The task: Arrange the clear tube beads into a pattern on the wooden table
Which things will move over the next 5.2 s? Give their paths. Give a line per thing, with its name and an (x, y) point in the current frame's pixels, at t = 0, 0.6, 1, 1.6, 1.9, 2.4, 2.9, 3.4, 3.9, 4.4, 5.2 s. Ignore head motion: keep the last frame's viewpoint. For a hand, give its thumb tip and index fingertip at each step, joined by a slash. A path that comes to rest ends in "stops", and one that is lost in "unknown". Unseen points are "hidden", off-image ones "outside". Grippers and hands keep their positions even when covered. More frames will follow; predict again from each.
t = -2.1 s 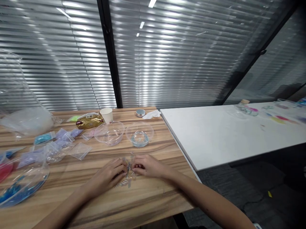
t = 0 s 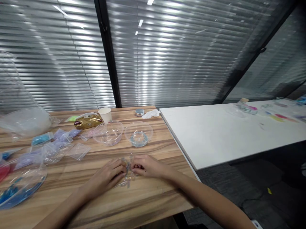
right hand: (134, 170)/(132, 172) (134, 170)/(132, 171) (134, 169)/(133, 171) (134, 169)/(132, 172) (134, 169)/(132, 172) (134, 170)/(132, 171) (134, 169)/(132, 172) (134, 170)/(132, 172) (134, 166)/(131, 168) (137, 154)/(135, 152) (138, 154)/(136, 152)

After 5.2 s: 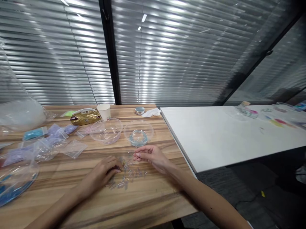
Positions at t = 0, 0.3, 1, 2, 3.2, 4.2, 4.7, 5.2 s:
string of clear tube beads: (127, 174) (124, 174) (121, 176) (122, 176) (119, 177) (124, 175) (122, 177) (115, 174)
left hand: (118, 168)/(121, 171) (118, 168)/(120, 172) (115, 160)/(118, 163) (109, 149)/(123, 154) (106, 139)/(110, 136) (86, 197)/(101, 180) (101, 201)/(114, 188) (102, 199)/(114, 183)
right hand: (137, 155)/(135, 153) (134, 155)/(134, 151) (111, 131)/(109, 134) (130, 161)/(125, 159) (132, 164)/(125, 163) (142, 156)/(136, 154) (135, 168)/(129, 167) (115, 194)/(114, 193)

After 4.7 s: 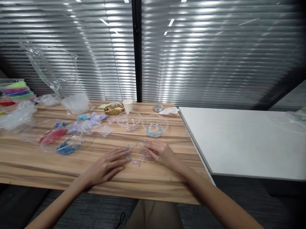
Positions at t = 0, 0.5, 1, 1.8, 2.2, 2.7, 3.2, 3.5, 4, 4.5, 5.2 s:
string of clear tube beads: (137, 153) (132, 150) (130, 152) (142, 151) (141, 152) (133, 152) (133, 151) (133, 152) (136, 151) stops
left hand: (120, 166)/(130, 160) (121, 165)/(131, 156) (128, 162)/(129, 161) (144, 134)/(144, 137) (143, 137)/(143, 140) (133, 126)/(133, 127) (124, 119)/(124, 120) (125, 120)/(126, 121) (138, 133)/(142, 133) (141, 137)/(144, 137) (141, 138)/(145, 138)
right hand: (148, 149)/(144, 148) (131, 164)/(130, 163) (129, 161)/(130, 163) (148, 137)/(145, 139) (147, 138)/(144, 141) (144, 142)/(139, 139) (144, 143)/(139, 140) (144, 144)/(139, 141) (143, 144)/(138, 142) (142, 146)/(138, 146) (142, 147)/(138, 147)

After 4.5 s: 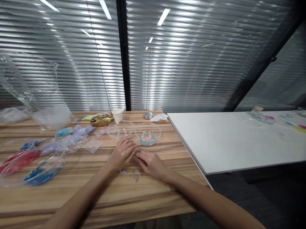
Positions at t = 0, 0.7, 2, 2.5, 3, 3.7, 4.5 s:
left hand: (136, 149)/(140, 149) (137, 150)/(140, 149) (139, 151)/(138, 155) (139, 151)/(137, 157) (138, 152)/(138, 156) (138, 154)/(139, 156) (137, 154)/(141, 154)
right hand: (138, 159)/(134, 159) (138, 160)/(134, 161) (137, 162)/(134, 162) (137, 163)/(134, 163) (137, 164)/(134, 164) (136, 165)/(134, 164) (137, 166)/(135, 166)

